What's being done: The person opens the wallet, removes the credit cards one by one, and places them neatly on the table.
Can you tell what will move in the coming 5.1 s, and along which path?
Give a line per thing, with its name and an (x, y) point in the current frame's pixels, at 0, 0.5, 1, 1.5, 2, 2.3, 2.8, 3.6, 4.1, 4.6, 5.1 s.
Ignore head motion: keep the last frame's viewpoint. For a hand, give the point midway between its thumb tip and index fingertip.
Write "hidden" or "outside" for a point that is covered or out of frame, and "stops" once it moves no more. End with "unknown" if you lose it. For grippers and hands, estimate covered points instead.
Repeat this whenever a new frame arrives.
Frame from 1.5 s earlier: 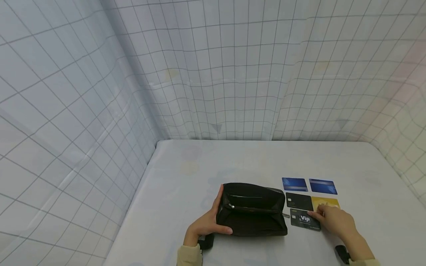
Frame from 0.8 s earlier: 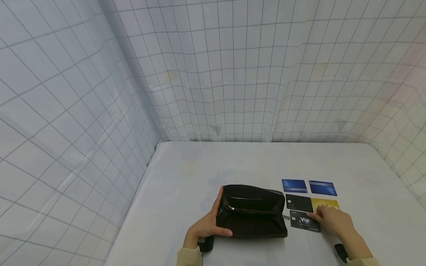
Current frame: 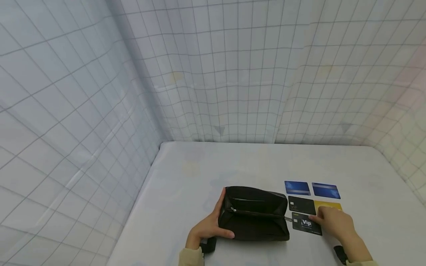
right hand: (307, 221) (304, 219) (281, 201) (256, 204) (254, 206) (253, 206) (252, 205) (249, 203) (250, 201) stops

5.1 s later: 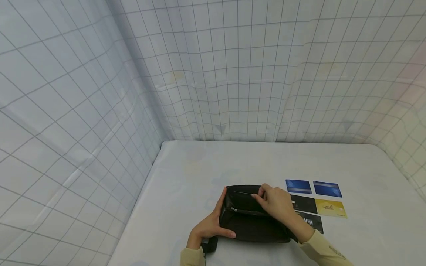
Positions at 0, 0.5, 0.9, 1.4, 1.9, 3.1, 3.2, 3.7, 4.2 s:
plain black card: (248, 200) (248, 200) (248, 200) (248, 200) (251, 199) (264, 195) (267, 195) (281, 194) (305, 195)
right hand: (250, 197) (249, 198) (250, 197) (250, 196) (253, 195) (266, 192) (269, 191) (286, 189) (311, 191)

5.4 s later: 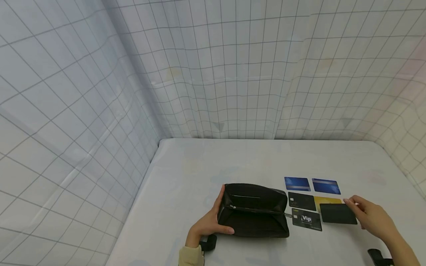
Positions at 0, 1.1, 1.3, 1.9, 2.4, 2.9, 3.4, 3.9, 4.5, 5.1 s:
right hand: (338, 204) (339, 211) (338, 212) (339, 214) (340, 214) (340, 214) (342, 214) (334, 206) (288, 196) (253, 206)

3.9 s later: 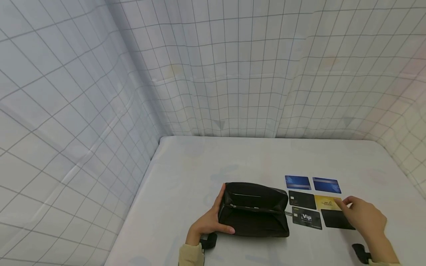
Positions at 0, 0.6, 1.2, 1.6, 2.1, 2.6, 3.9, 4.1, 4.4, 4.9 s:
right hand: (334, 205) (288, 194) (254, 205) (251, 205) (251, 204) (248, 202) (244, 201) stops

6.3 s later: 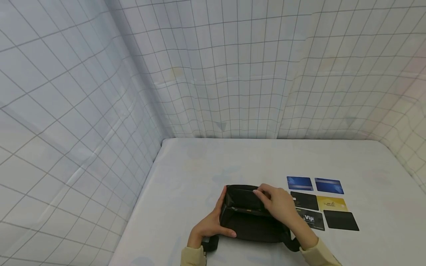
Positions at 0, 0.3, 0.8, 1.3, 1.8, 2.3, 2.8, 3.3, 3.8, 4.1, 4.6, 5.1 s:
plain black card: (248, 199) (252, 197) (259, 191) (266, 188) (280, 187) (305, 192) (317, 205) (312, 227) (314, 236) stops
right hand: (249, 195) (252, 193) (260, 186) (268, 185) (288, 189) (315, 194) (328, 206) (317, 223) (316, 231) (318, 232) (318, 234) (320, 235)

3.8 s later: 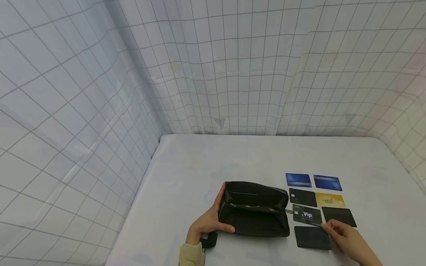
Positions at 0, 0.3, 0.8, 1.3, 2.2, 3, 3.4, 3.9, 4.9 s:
right hand: (314, 228) (315, 229) (315, 231) (317, 232) (318, 228) (276, 200) (256, 199) (251, 203) (243, 202)

